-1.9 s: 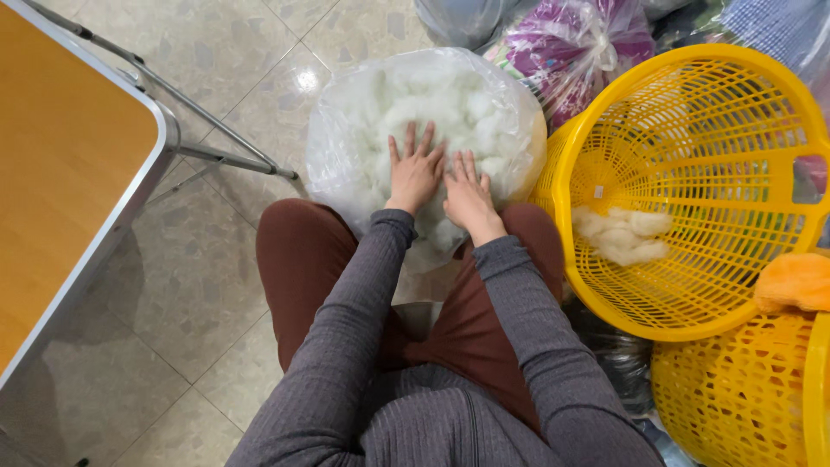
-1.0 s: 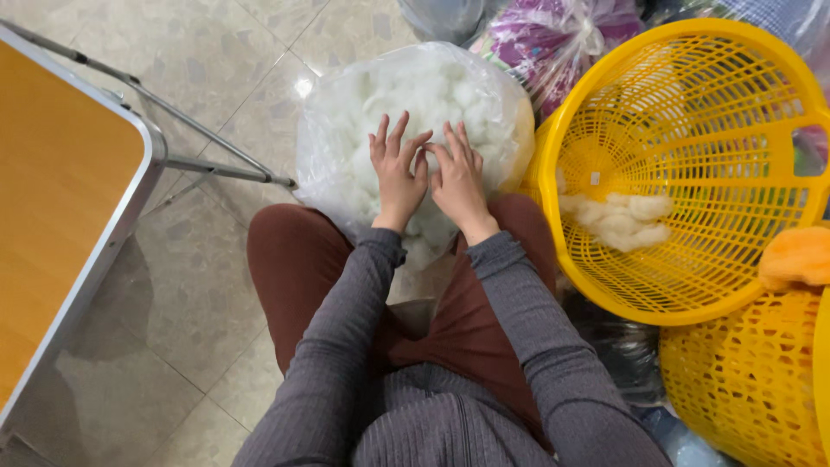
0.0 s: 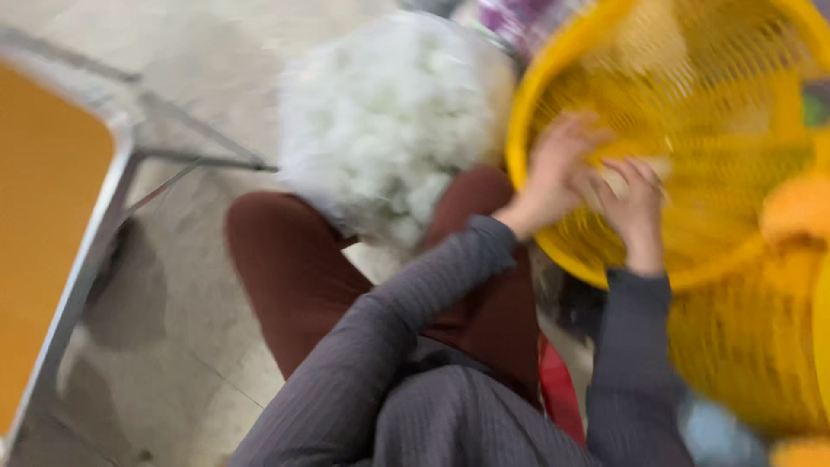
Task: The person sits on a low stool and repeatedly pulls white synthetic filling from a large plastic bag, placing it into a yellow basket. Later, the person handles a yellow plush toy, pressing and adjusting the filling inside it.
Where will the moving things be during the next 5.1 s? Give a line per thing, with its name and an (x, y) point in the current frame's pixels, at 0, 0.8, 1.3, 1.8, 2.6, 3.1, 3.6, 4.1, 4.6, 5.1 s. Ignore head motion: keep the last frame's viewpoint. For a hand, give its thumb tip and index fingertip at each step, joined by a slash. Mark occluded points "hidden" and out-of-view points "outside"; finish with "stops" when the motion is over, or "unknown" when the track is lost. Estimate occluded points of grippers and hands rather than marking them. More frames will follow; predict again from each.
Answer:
small clump of white filling: (635, 175) (635, 175) (630, 179) (628, 181) (423, 143) hidden hidden hidden hidden hidden
left hand: (595, 173)/(606, 137) (588, 171)/(593, 131) (598, 176)/(602, 137) (593, 174)/(599, 136) (434, 157)/(407, 117) (415, 163)/(404, 116) (441, 169)/(433, 123) (410, 165)/(409, 151) (410, 165)/(408, 151) (417, 166)/(422, 118)
right hand: (595, 180)/(609, 164) (569, 197)/(564, 179) (571, 194)/(602, 176) (619, 200)/(623, 187) (427, 154)/(424, 122) (420, 154)/(413, 93) (437, 150)/(446, 114) (433, 152)/(437, 127) (421, 185)/(415, 160) (429, 172)/(427, 148)

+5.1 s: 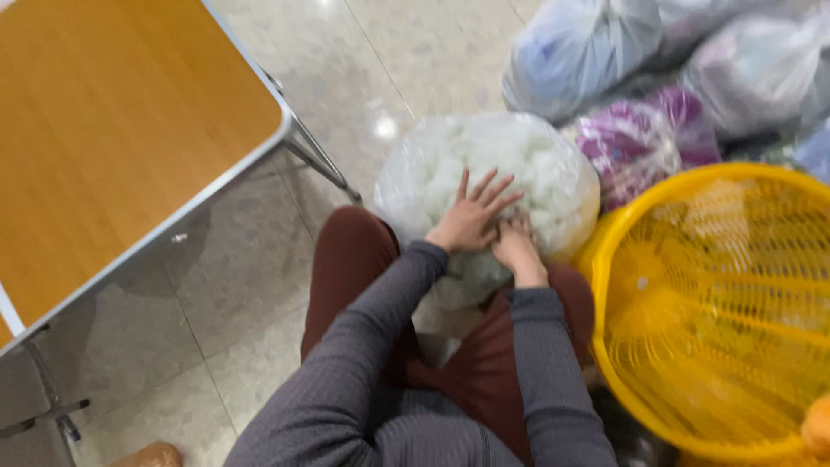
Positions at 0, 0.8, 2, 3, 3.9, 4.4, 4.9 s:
yellow slotted plastic basket: (720, 309) (720, 309) (720, 309) (720, 309) (751, 309) outside outside
left hand: (493, 231)/(519, 195) (458, 232)/(461, 222) (524, 236)/(544, 211) (595, 320)/(617, 281) (619, 319)/(663, 298) (592, 266)/(619, 235) (550, 254)/(567, 223)
right hand: (493, 240)/(498, 220) (501, 228)/(512, 212) (554, 265)/(557, 241) (589, 340)/(627, 318) (641, 369)/(648, 349) (792, 289)/(803, 264) unknown

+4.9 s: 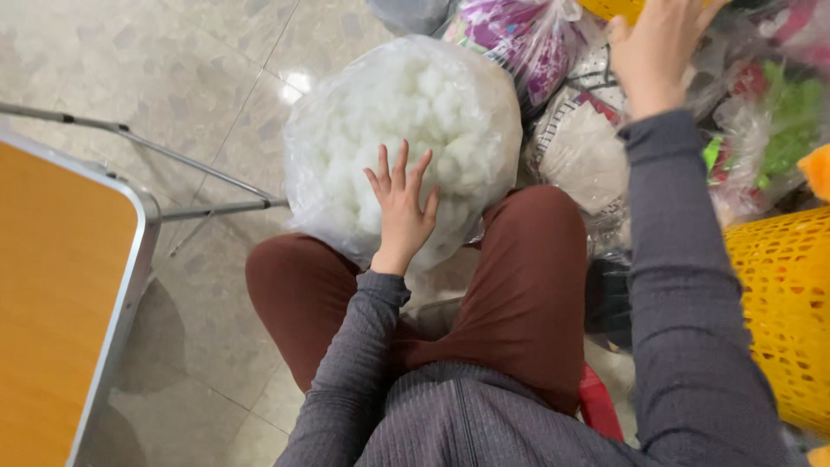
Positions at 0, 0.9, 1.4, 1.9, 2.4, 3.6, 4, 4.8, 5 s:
clear plastic bag of white filling: (402, 149) (399, 167) (402, 158) (397, 160) (383, 166) (379, 162) (378, 152) (387, 155) (388, 162)
yellow slotted plastic basket: (699, 24) (644, 5) stops
left hand: (434, 189)/(428, 153) (277, 191)/(266, 182) (387, 193)/(361, 161) (436, 204)/(431, 162) (416, 224)/(410, 193) (417, 191)/(408, 175) (416, 198)/(407, 162) (447, 165)/(448, 137) (410, 171)/(390, 143)

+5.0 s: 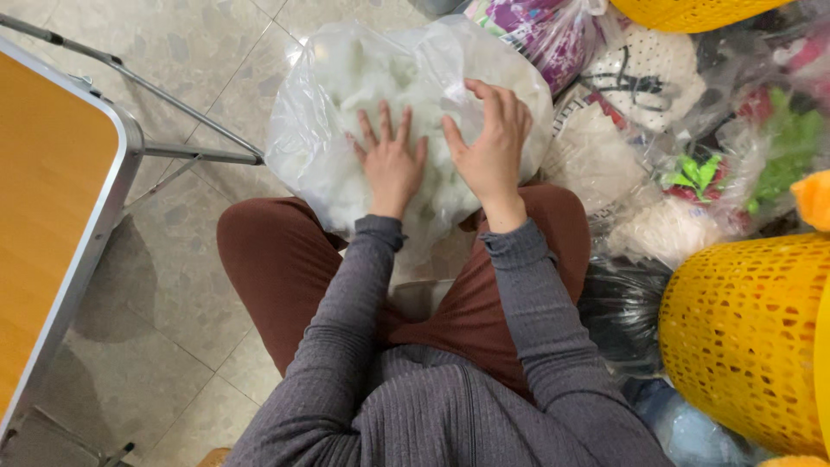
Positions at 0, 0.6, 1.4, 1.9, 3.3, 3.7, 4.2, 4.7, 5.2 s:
clear plastic bag of white filling: (405, 127) (379, 147) (379, 123) hidden (209, 17) stops
left hand: (425, 143)/(409, 111) (324, 179)/(290, 166) (323, 25)/(329, 43) unknown
right hand: (446, 121)/(469, 86) (437, 123)/(464, 86) (359, 165)/(348, 136) (347, 150)/(343, 103) (430, 200)/(423, 162) (427, 214)/(419, 183) stops

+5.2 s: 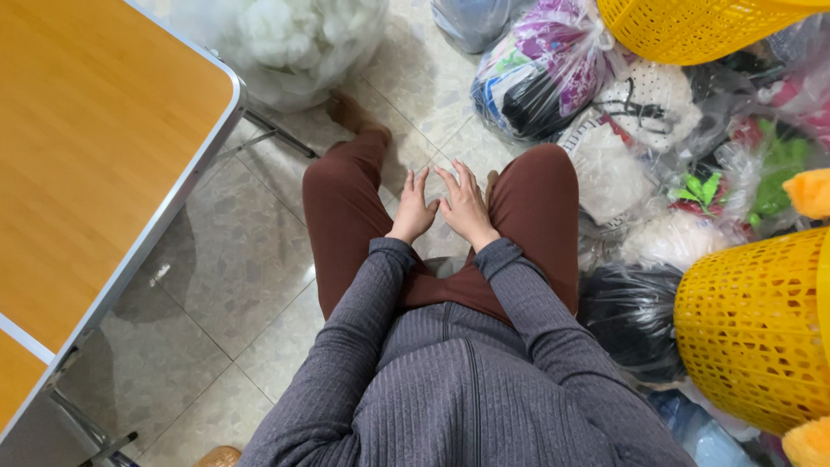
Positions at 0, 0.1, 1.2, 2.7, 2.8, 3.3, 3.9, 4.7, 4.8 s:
yellow perforated laundry basket: (759, 327) (759, 327) (798, 367) (472, 80) (439, 80) (422, 79) (419, 114) stops
orange and cream plush toy: (809, 193) (809, 193) (809, 193) (809, 193) (809, 193) (809, 193) (416, 101) (424, 92) (415, 88)
left hand: (438, 203)/(425, 167) (437, 204)/(424, 169) (642, 247)/(695, 220) (417, 149)/(433, 140) (409, 155)/(422, 146) (407, 167)/(412, 161) (416, 159)/(418, 159) (318, 106)/(327, 104) (307, 106)/(317, 104)
right hand: (442, 200)/(436, 167) (440, 201)/(437, 168) (772, 335)/outside (563, 122)/(540, 121) (525, 131)/(507, 124) (479, 156)/(472, 155) (471, 175)/(472, 145) (474, 100)/(474, 95) (478, 82)/(477, 76)

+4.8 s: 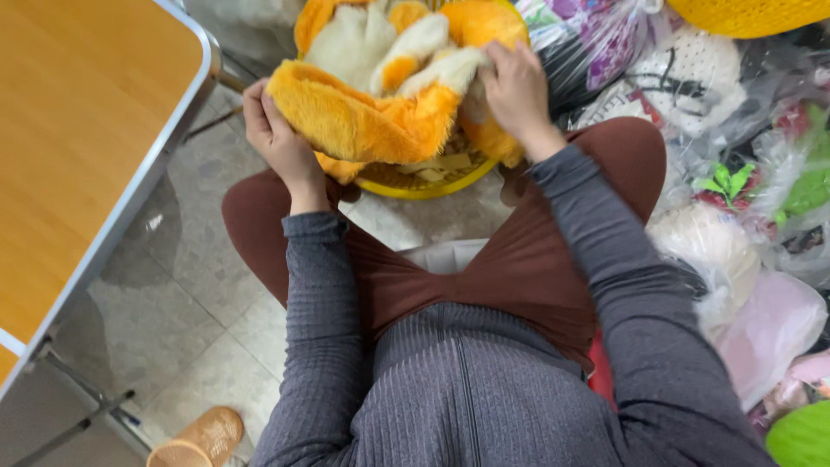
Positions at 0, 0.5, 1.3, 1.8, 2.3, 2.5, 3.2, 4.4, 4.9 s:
orange and cream plush toy: (396, 84) (423, 66) (393, 80) (387, 99) (373, 93) (384, 88) (410, 79) (404, 95) (404, 96)
left hand: (271, 93)/(285, 89) (417, 127)/(385, 87) (324, 76)/(348, 63) (410, 119)/(388, 81) (380, 97)/(380, 88) (382, 100)/(379, 90) (422, 124)/(404, 102) (408, 121)/(417, 107) (387, 123)/(369, 78)
right hand: (484, 68)/(483, 60) (450, 75)/(450, 66) (492, 69)/(478, 66) (485, 66)/(476, 59) (419, 143)/(414, 120) (419, 178)/(424, 167) (465, 110)/(461, 100) (444, 130)/(448, 100) (460, 110)/(460, 83)

